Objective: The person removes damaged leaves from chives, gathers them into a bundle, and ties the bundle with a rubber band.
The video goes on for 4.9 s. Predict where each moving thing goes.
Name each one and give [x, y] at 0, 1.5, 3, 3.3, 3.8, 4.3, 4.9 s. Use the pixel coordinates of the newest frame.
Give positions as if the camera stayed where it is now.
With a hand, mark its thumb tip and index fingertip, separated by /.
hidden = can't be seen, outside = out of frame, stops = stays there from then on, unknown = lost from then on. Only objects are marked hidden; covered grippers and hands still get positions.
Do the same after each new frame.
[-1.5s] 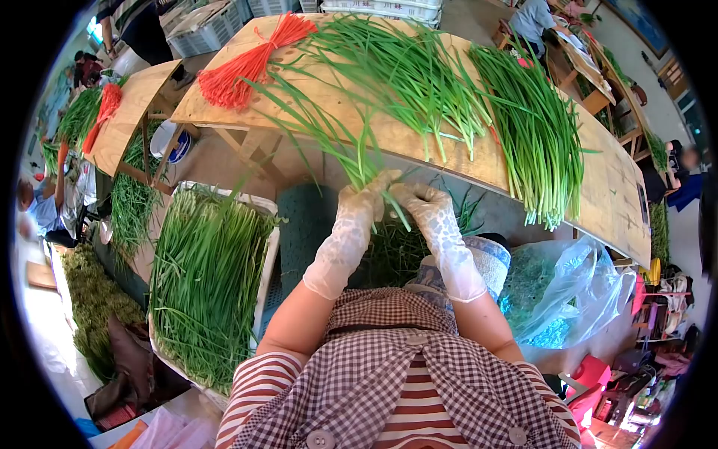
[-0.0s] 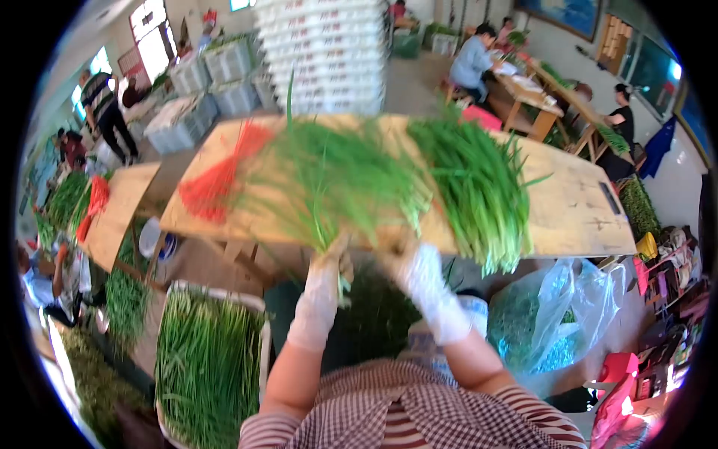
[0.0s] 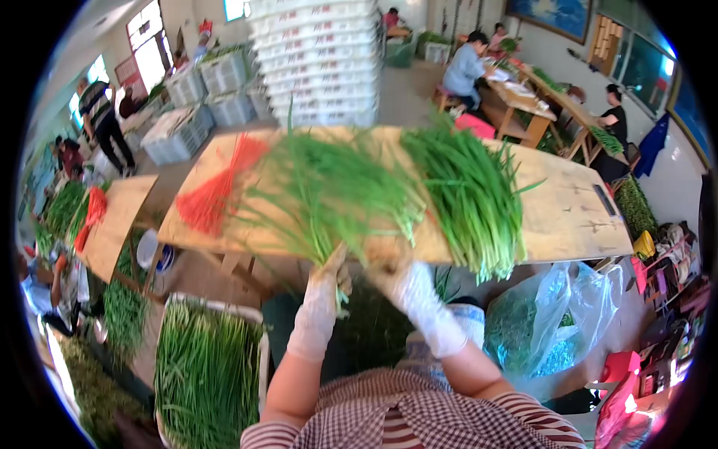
bunch of green chives: [314, 224] [301, 233] [318, 242] [320, 243] [320, 246] [304, 239] [279, 216]
left hand: [340, 246]/[342, 257] [344, 247]/[352, 249] [358, 262]/[357, 273] [362, 262]/[363, 269] [361, 267]/[361, 275] [345, 252]/[348, 252] [315, 234]/[324, 240]
right hand: [371, 268]/[380, 261] [390, 260]/[396, 259] [366, 282]/[368, 278] [375, 277]/[373, 275] [371, 282]/[368, 282] [395, 315]/[395, 311] [376, 235]/[381, 236]

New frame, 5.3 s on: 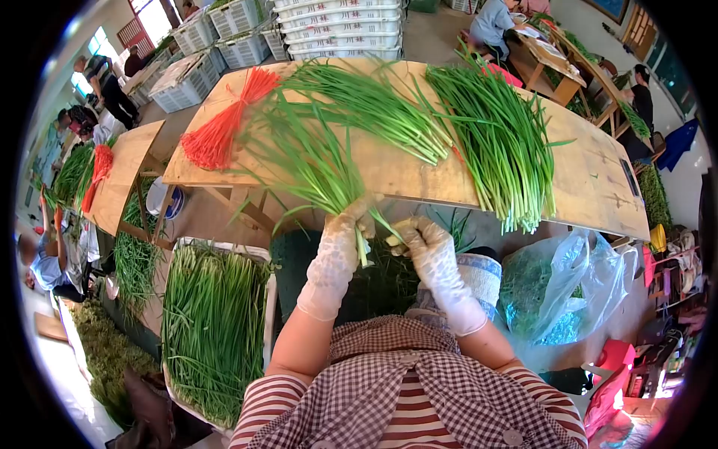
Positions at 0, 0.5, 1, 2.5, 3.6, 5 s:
bunch of green chives: [323, 174] [331, 175] [282, 145] [319, 168] [311, 161] [337, 174]
left hand: [370, 197]/[376, 199] [380, 201]/[385, 203] [326, 148]/[345, 155] [372, 188]/[363, 184] [358, 176]/[361, 173] [388, 200]/[379, 191]
right hand: [401, 231]/[395, 229] [389, 219]/[385, 217] [417, 267]/[418, 259] [396, 215]/[403, 210] [412, 175]/[424, 172] [403, 207]/[400, 208]

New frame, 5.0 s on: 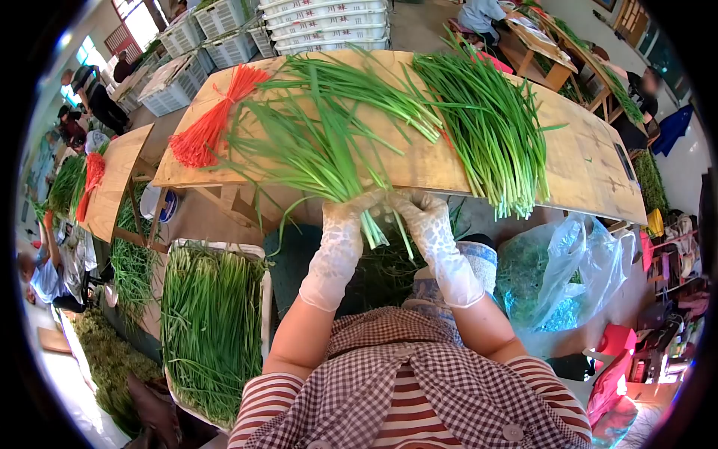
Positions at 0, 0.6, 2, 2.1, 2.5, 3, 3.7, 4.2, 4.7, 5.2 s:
bunch of green chives: [323, 166] [317, 167] [313, 159] [302, 154] [284, 150] [316, 150] [324, 157] [327, 161] [309, 157] [300, 154]
left hand: [376, 190]/[367, 181] [364, 187]/[358, 179] [355, 177]/[356, 174] [350, 167]/[346, 160] [325, 159]/[331, 163] [360, 178]/[365, 179] [363, 176]/[362, 176] [379, 186]/[381, 187] [360, 175]/[352, 175] [344, 171]/[343, 164]
right hand: [392, 196]/[389, 197] [394, 221]/[391, 221] [383, 214]/[377, 208] [424, 155]/[426, 150] [400, 144]/[408, 141] [386, 200]/[392, 189] [396, 214]/[400, 197] [389, 204]/[381, 201] [407, 231]/[415, 213] [397, 264]/[401, 258]

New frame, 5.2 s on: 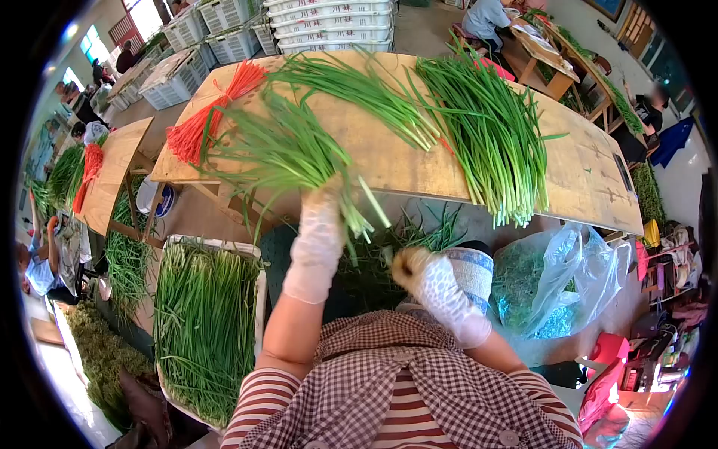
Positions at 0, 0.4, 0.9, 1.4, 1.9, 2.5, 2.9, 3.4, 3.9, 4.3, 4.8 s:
bunch of green chives: [301, 155] [308, 99] [306, 142] [318, 155] [324, 151] [322, 152] [331, 156] [307, 146] [324, 128] [330, 149] [322, 136]
left hand: [345, 174]/[344, 167] [328, 100]/[339, 103] [354, 165]/[357, 164] [370, 179]/[374, 180] [372, 177]/[373, 180] [368, 175]/[373, 177] [370, 190]/[379, 188] [350, 174]/[355, 175] [352, 152]/[351, 155] [369, 181]/[368, 183] [367, 160]/[368, 156]
right hand: [394, 269]/[398, 262] [428, 155]/[437, 150] [404, 183]/[397, 187] [384, 193]/[387, 196] [384, 195]/[385, 200] [396, 223]/[397, 216] [386, 215]/[381, 210] [396, 248]/[401, 244] [410, 162]/[423, 161] [379, 198]/[385, 196] [399, 228]/[400, 218]

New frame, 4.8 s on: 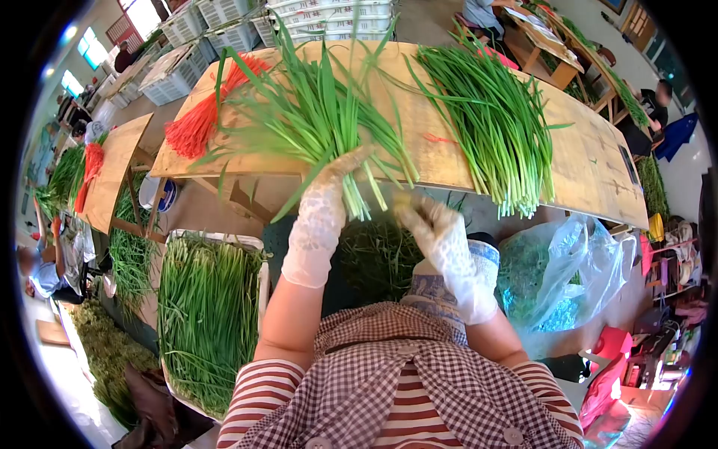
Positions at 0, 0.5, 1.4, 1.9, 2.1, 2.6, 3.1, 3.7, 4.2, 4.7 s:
bunch of green chives: [320, 126] [311, 135] [303, 133] [326, 145] [286, 136] [308, 149] [299, 142] [300, 142] [320, 148] [328, 171]
left hand: [367, 149]/[368, 145] [345, 156]/[352, 154] [325, 161]/[334, 153] [362, 174]/[368, 167] [306, 156]/[312, 147] [350, 174]/[353, 171] [342, 162]/[348, 163] [345, 167]/[347, 165] [375, 184]/[381, 178] [389, 246]/[386, 228]
right hand: [401, 219]/[402, 208] [383, 249]/[383, 246] [416, 175]/[429, 168] [382, 218]/[387, 213] [407, 188]/[425, 193] [378, 227]/[386, 218] [400, 214]/[398, 209] [434, 219]/[420, 219] [399, 236]/[413, 199] [367, 252]/[370, 214]

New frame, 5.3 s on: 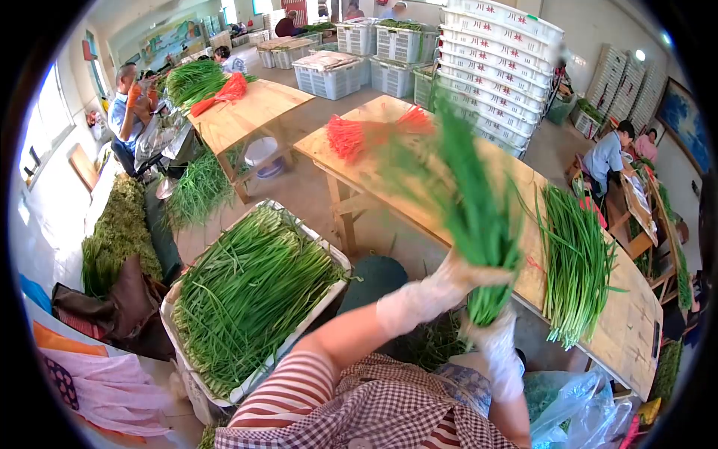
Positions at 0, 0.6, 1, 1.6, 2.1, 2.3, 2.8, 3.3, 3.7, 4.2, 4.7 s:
bunch of green chives: [477, 213] [520, 127] [506, 216] [489, 237] [475, 242] [469, 242] [466, 247] [476, 244] stops
left hand: [509, 281]/[510, 240] [535, 156]/[534, 157] [484, 281]/[492, 287] [517, 255]/[521, 255] [495, 268]/[499, 270] [475, 258]/[490, 266] [482, 295]/[488, 277] [491, 273]/[492, 274] [480, 266]/[487, 267] [481, 267]/[488, 267] [484, 272]/[488, 269]
right hand: [462, 314]/[479, 293] [503, 208]/[528, 183] [509, 260]/[522, 251] [560, 337]/[559, 314] [509, 308]/[519, 285] [481, 296]/[483, 282] [543, 166]/[538, 159] [541, 211]/[547, 198] [486, 287]/[491, 277] [484, 293]/[498, 269] [518, 307]/[518, 303]

